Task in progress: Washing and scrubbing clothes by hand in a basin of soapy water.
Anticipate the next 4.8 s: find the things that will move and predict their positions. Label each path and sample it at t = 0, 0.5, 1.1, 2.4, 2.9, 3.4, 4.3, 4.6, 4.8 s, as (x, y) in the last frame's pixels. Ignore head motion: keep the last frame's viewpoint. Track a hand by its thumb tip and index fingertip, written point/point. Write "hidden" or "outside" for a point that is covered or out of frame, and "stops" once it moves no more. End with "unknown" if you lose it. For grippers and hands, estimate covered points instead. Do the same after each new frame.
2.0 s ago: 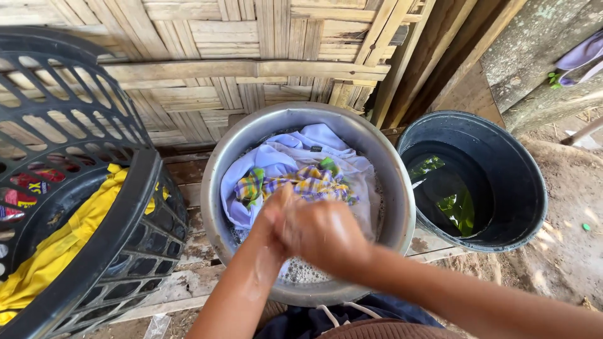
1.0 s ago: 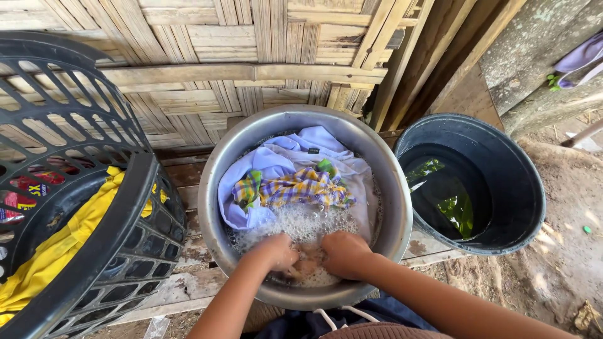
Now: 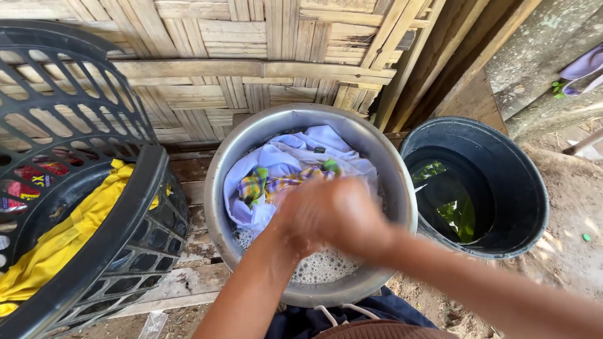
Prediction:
small beige garment: (308, 226) (311, 239) (334, 207) (313, 250) (325, 215) (322, 209) (316, 198) (321, 189) (321, 196)
left hand: (324, 172)/(333, 189) (335, 188)/(325, 203) (333, 163)/(335, 183) (307, 232)/(301, 245) (319, 188)/(333, 209) (318, 170)/(326, 180) (316, 173)/(317, 195) (325, 202)/(317, 192) (317, 190)/(308, 186)
right hand: (298, 194)/(303, 198) (301, 220)/(306, 217) (327, 159)/(338, 182) (322, 241)/(326, 251) (296, 153)/(308, 183) (281, 207)/(293, 205) (313, 161)/(318, 175) (322, 189)/(308, 162) (321, 184)/(309, 161)

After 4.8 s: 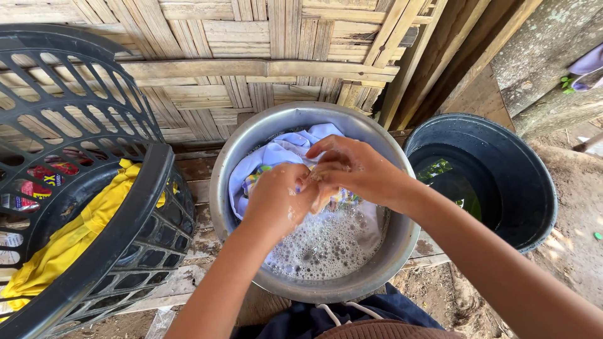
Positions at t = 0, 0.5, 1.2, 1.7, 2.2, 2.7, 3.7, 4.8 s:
small beige garment: (322, 191) (324, 182) (325, 198) (311, 234) hidden hidden (323, 202) (324, 184)
left hand: (319, 185)/(310, 181) (307, 150)/(313, 157) (293, 178)/(300, 201) (288, 196)/(309, 207) (320, 186)/(333, 197) (318, 194)/(329, 199) (283, 204)/(264, 201) (262, 177)/(276, 172)
right hand: (322, 179)/(310, 156) (327, 173)/(319, 193) (326, 169)/(319, 178) (278, 190)/(287, 201) (293, 224)/(295, 219) (286, 206)/(297, 210) (368, 194)/(376, 193) (374, 140)/(347, 162)

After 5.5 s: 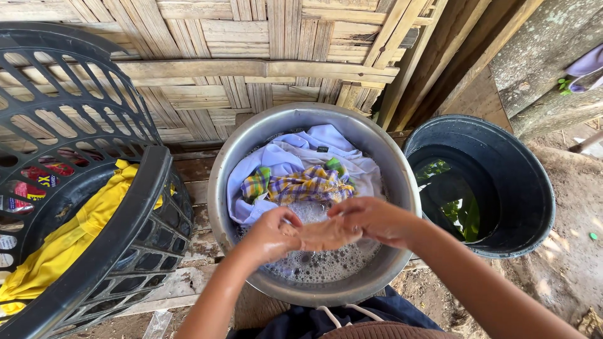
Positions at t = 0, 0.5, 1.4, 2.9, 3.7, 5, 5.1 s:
small beige garment: (322, 234) (319, 252) (300, 205) (309, 261) hidden (320, 223) (320, 227)
left hand: (302, 245)/(299, 227) (301, 255)/(300, 247) (310, 164)/(322, 175) (297, 263)/(288, 248) (301, 173)/(312, 192) (315, 184)/(307, 216) (320, 200)/(314, 222)
right hand: (339, 219)/(329, 215) (335, 250)/(331, 240) (273, 196)/(292, 197) (317, 266)/(316, 269) (289, 214)/(285, 210) (320, 212)/(323, 220) (327, 221)/(326, 229)

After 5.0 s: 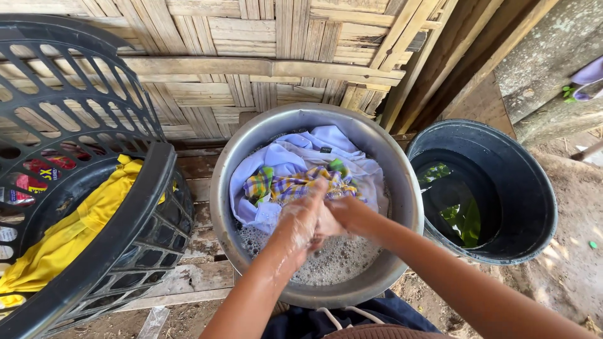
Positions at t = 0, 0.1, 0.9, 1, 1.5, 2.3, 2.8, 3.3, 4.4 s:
small beige garment: (325, 222) (325, 226) (327, 213) (303, 219) (311, 221) (312, 214) (321, 238) (325, 253) hidden
left hand: (323, 183)/(314, 215) (326, 199)/(320, 221) (313, 214)/(310, 221) (295, 195)/(294, 209) (310, 177)/(314, 182) (319, 189)/(302, 206) (309, 223)/(307, 245) (303, 249)/(295, 249) (320, 172)/(340, 186)
right hand: (324, 211)/(327, 220) (331, 220)/(330, 229) (339, 189)/(328, 202) (320, 173)/(309, 186) (292, 185)/(307, 191) (306, 178)/(319, 188) (332, 203)/(340, 209) (340, 255)/(348, 250) (284, 210)/(301, 215)

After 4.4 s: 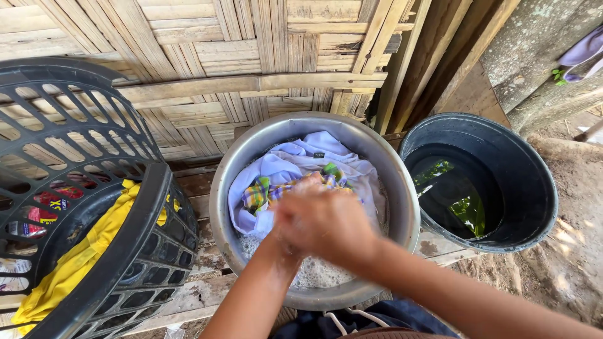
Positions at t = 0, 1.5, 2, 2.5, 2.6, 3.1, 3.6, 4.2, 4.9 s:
small beige garment: hidden (324, 217) (322, 247) (326, 245) (319, 223) (315, 223) (305, 223) (294, 223) (307, 230)
left hand: (311, 178)/(330, 190) (318, 192)/(321, 226) (307, 247)/(297, 253) (318, 245)/(322, 253) (302, 210)/(321, 222) (311, 192)/(320, 191) (304, 191)/(319, 196) (291, 186)/(292, 200) (296, 230)/(276, 241)
right hand: (271, 217)/(289, 220) (329, 182)/(337, 201) (340, 245)/(341, 246) (324, 243)/(323, 251) (323, 216)/(317, 224) (289, 169)/(305, 184) (277, 207)/(296, 218) (274, 184)/(290, 190) (311, 221)/(324, 218)

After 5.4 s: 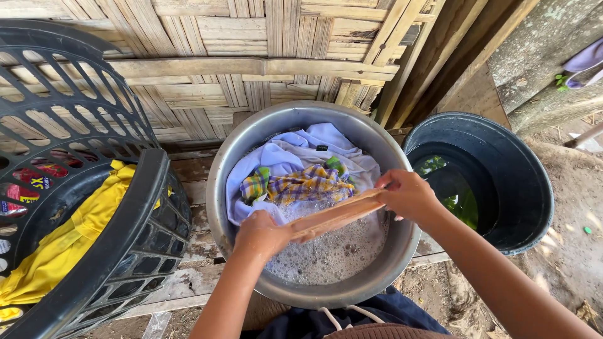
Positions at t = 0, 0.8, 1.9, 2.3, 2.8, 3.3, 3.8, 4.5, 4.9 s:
small beige garment: (334, 216) (323, 255) (316, 188) (317, 206) (318, 251) (318, 225) (315, 212) (314, 232) (309, 227)
left hand: (296, 228)/(273, 230) (317, 256)/(303, 249) (316, 151)/(318, 159) (307, 165)/(322, 176) (306, 253)/(292, 255) (304, 201)/(321, 229) (310, 173)/(318, 183) (305, 178)/(319, 187) (305, 165)/(310, 178)
right hand: (381, 195)/(378, 185) (328, 255)/(331, 246) (312, 172)/(317, 173) (308, 161)/(312, 169) (329, 237)/(337, 240) (327, 201)/(324, 217) (305, 197)/(325, 205) (290, 182)/(301, 197) (269, 159)/(286, 174)

